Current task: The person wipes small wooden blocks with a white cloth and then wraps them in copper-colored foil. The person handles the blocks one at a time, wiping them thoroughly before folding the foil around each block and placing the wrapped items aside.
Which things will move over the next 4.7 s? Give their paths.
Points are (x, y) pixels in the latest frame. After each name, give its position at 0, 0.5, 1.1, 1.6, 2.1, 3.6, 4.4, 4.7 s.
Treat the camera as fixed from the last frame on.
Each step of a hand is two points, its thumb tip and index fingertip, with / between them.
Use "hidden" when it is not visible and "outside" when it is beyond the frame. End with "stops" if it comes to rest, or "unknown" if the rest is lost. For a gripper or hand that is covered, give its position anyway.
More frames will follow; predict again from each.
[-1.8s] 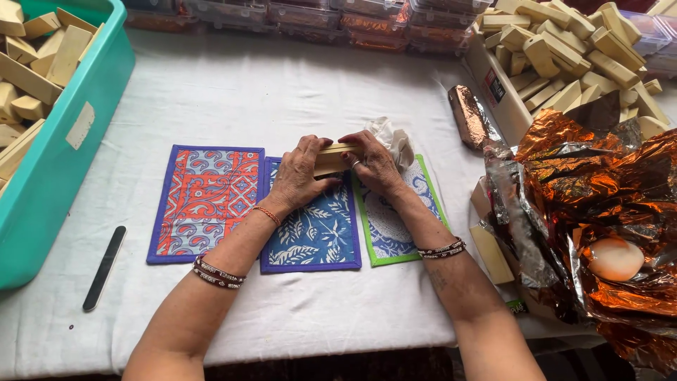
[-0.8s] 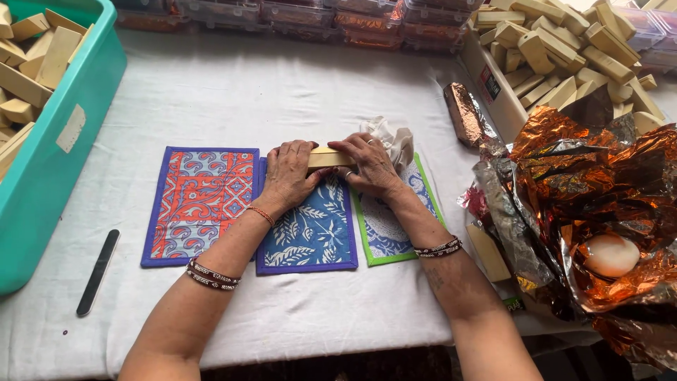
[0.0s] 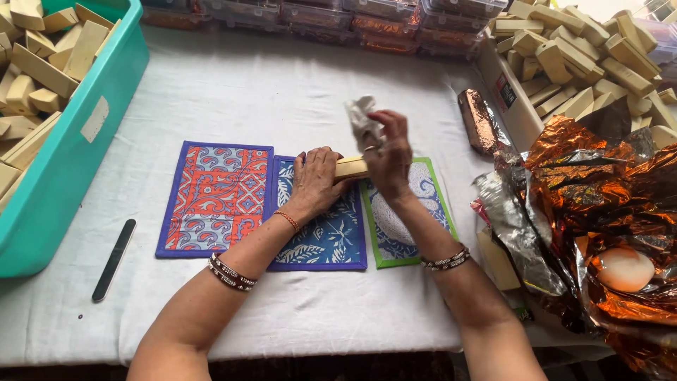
white cloth: (365, 124) (358, 141) (183, 25) (284, 189) (326, 160) (329, 157) (401, 148) (401, 148)
right hand: (365, 138)/(368, 121) (376, 139)/(380, 145) (219, 31)/outside (309, 177)/(311, 178) (332, 157)/(330, 144) (344, 151)/(345, 133) (449, 103)/(476, 62) (480, 47)/outside

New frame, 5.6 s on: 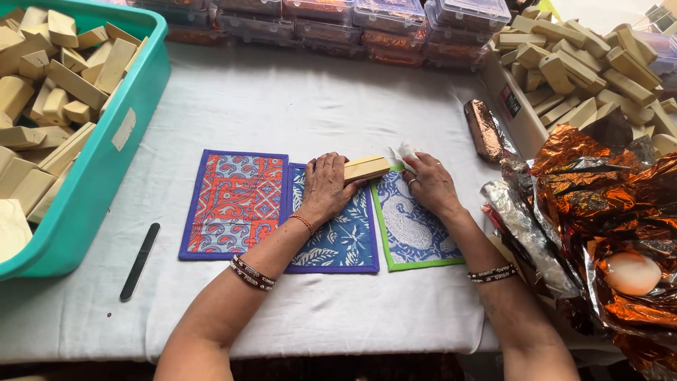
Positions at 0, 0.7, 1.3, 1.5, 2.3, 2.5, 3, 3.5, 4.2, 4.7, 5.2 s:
small wooden block: (361, 169) (352, 168) (361, 165) (352, 169) (355, 167) (356, 164) (347, 161) (352, 164) stops
white cloth: (402, 156) (352, 153) (323, 149) (352, 153) (371, 148) (408, 131) (412, 142) (412, 142) (412, 142) (412, 142) (405, 146)
left hand: (362, 182)/(344, 160) (352, 182)/(341, 158) (348, 183)/(340, 161) (354, 183)/(341, 158) (357, 183)/(341, 158) (358, 180)/(341, 156) (347, 177)/(343, 146) stops
right hand: (404, 171)/(406, 155) (358, 150)/(361, 149) (339, 158)/(338, 145) (358, 151)/(361, 150) (376, 144)/(379, 147) (403, 135)/(409, 128) (360, 175)/(352, 144) (358, 178)/(352, 147) (353, 175)/(355, 140) (458, 57)/(475, 38) (402, 155)/(401, 147)

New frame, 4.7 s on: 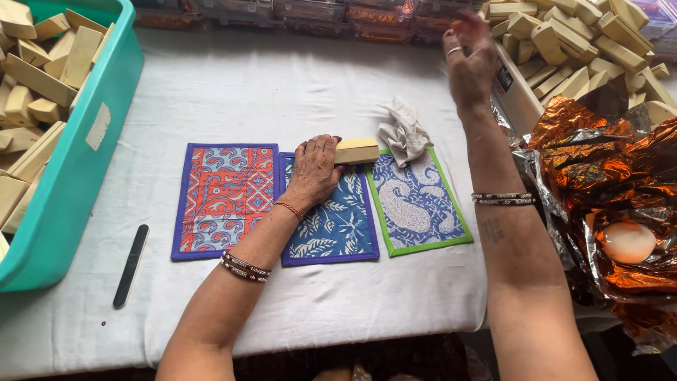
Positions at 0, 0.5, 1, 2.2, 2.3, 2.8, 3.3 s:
white cloth: (404, 131) (401, 130) (340, 141) (430, 130) (436, 133) stops
right hand: (452, 35)/(468, 15) (398, 139)/(397, 131) (342, 145)/(342, 133) (406, 123)/(414, 112) (396, 125)/(412, 104) (358, 169)/(349, 135) (362, 167)/(351, 136)

